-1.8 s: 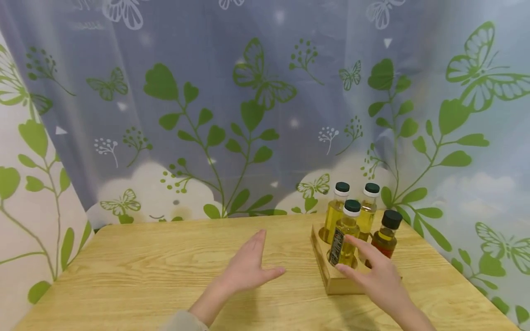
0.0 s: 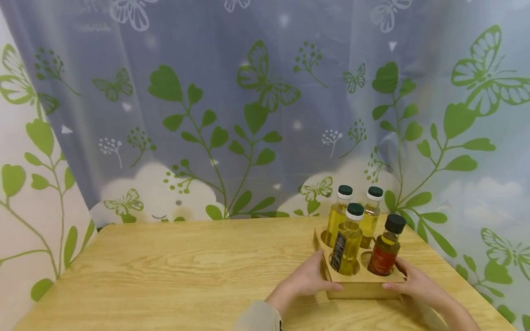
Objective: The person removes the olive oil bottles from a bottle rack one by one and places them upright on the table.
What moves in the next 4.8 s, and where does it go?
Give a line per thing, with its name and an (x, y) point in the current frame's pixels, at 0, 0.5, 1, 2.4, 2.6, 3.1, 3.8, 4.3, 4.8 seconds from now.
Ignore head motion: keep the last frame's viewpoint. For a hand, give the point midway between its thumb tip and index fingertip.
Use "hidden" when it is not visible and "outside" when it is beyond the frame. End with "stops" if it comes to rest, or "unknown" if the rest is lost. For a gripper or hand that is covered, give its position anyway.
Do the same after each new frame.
wooden four-hole bottle rack: (361, 271) (361, 270) (356, 272) (307, 275) (298, 276) (283, 279) stops
green-capped olive oil bottle: (349, 241) (349, 241) (342, 242) (293, 248) (284, 250) (268, 254) stops
green-capped olive oil bottle: (338, 216) (338, 216) (333, 216) (287, 215) (279, 217) (265, 213) (263, 218) stops
green-capped olive oil bottle: (369, 218) (369, 218) (365, 219) (318, 222) (311, 223) (296, 224) stops
black-capped oil bottle with red label: (387, 246) (387, 246) (381, 249) (331, 253) (323, 254) (307, 258) stops
right hand: (380, 262) (380, 262) (376, 262) (334, 267) (327, 268) (313, 272) stops

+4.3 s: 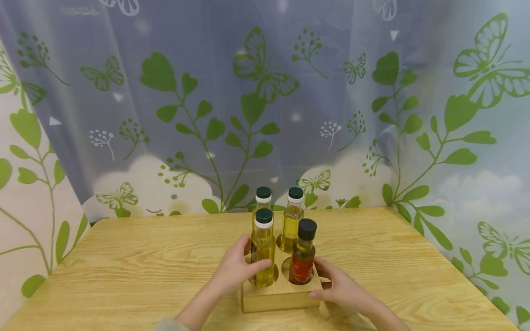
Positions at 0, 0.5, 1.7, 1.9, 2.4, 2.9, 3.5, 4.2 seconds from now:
green-capped olive oil bottle: (263, 249) (264, 250) (231, 228) (216, 226) (191, 226) (175, 227) (168, 227) (168, 227)
left hand: (265, 244) (265, 244) (236, 221) (222, 219) (196, 218) (181, 219) (168, 214) (213, 205)

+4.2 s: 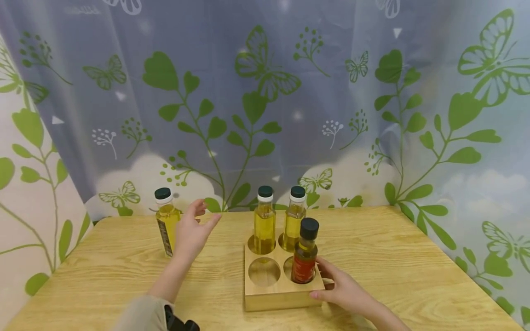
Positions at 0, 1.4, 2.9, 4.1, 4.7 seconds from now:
green-capped olive oil bottle: (265, 222) (264, 221) (230, 211) (159, 260) (153, 258)
left hand: (215, 204) (265, 222) (232, 210) (166, 251) (160, 253)

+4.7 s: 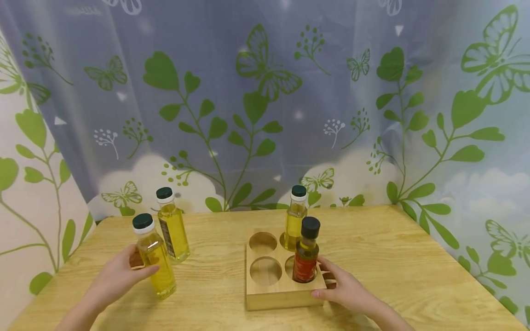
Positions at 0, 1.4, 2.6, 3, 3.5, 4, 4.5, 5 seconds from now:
left hand: (161, 252) (222, 249) (284, 235) (283, 221) (288, 210) (296, 210) (297, 211) (296, 200)

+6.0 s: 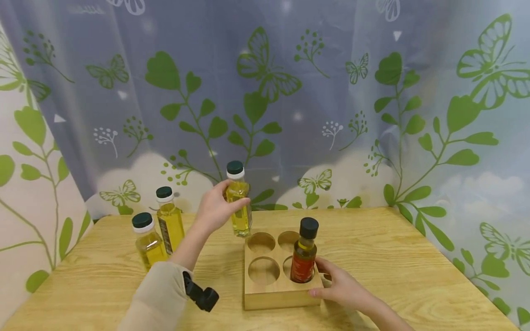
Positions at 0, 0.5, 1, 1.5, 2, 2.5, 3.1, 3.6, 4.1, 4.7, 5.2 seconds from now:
green-capped olive oil bottle: (239, 200) (215, 210) (210, 220) (215, 219) (218, 216) stops
black-capped oil bottle with red label: (305, 252) (305, 252) (305, 252) (305, 252) (305, 252) (305, 252) (305, 252) (305, 252) (305, 250) (302, 248) (287, 229)
left hand: (245, 189) (218, 199) (211, 205) (215, 207) (212, 206) (223, 210) (268, 222) (301, 239) (307, 244) (305, 240) (288, 215)

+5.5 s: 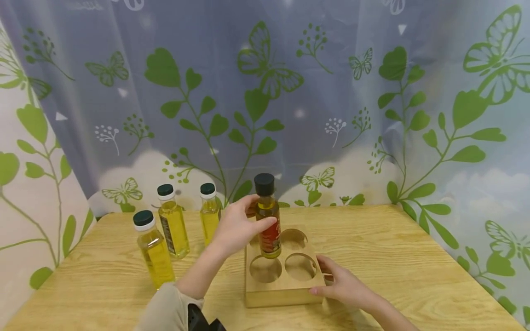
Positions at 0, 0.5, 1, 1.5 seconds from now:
black-capped oil bottle with red label: (267, 218) (235, 224) (217, 237) (206, 248)
left hand: (269, 205) (240, 210) (224, 222) (210, 233)

